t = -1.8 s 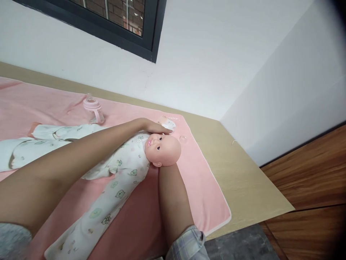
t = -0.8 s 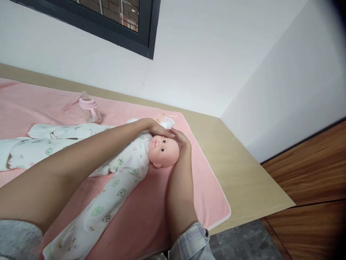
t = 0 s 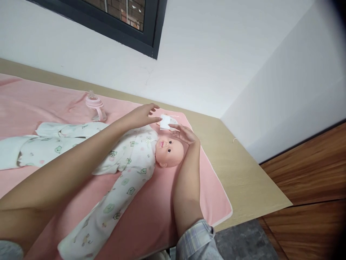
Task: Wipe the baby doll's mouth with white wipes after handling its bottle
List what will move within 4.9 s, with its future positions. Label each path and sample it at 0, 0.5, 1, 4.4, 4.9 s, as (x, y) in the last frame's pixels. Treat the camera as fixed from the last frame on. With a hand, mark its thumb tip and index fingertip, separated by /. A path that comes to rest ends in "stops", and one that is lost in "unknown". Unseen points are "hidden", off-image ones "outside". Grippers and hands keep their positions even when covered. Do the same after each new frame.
folded white wipe: (167, 123) (155, 120) (155, 139) (160, 140) (160, 136)
left hand: (162, 120)/(159, 109) (159, 125)/(160, 119) (159, 143)/(154, 141) (162, 143)/(162, 143) (162, 140)/(163, 139)
right hand: (178, 125)/(171, 126) (178, 124)/(166, 123) (172, 129)/(167, 128) (168, 130)/(165, 130) (167, 130)/(165, 129)

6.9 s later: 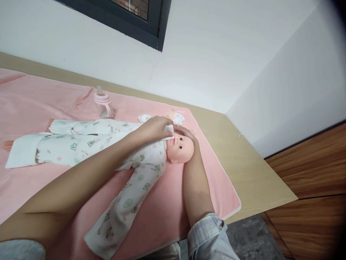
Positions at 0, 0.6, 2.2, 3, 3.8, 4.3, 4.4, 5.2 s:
left hand: (171, 134)/(171, 134) (174, 135)/(172, 134) (171, 143)/(170, 142) (169, 136)/(166, 136) (172, 134)/(172, 133) (174, 142)/(171, 141) (174, 141)/(172, 141) (172, 134)/(173, 132)

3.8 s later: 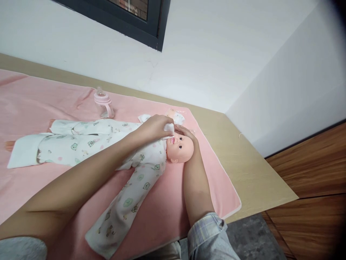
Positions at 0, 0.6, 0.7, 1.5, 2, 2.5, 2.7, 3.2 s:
folded white wipe: (169, 130) (171, 137) (171, 136) (170, 130) (164, 120) (167, 114) (179, 107) (182, 117)
left hand: (172, 134)/(172, 132) (174, 141)/(171, 140) (174, 141)/(172, 140) (172, 133)/(173, 132) (163, 121)/(167, 111) (155, 115)/(159, 104) (145, 106)/(147, 100) (114, 87)/(112, 83)

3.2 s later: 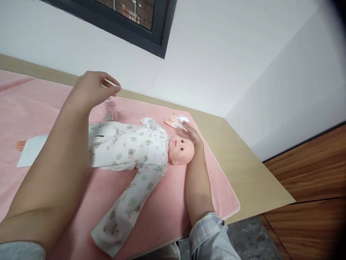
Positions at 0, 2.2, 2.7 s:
folded white wipe: (183, 121) (176, 125) (176, 125)
pink baby bottle with handles: (110, 108) (119, 95) (162, 111)
clear plastic bottle cap: hidden (197, 130) (192, 102)
left hand: (121, 92)/(119, 88) (124, 99)/(114, 83) (160, 118)/(165, 104)
right hand: (184, 125)/(183, 121) (190, 127)/(197, 122) (189, 103)/(193, 92)

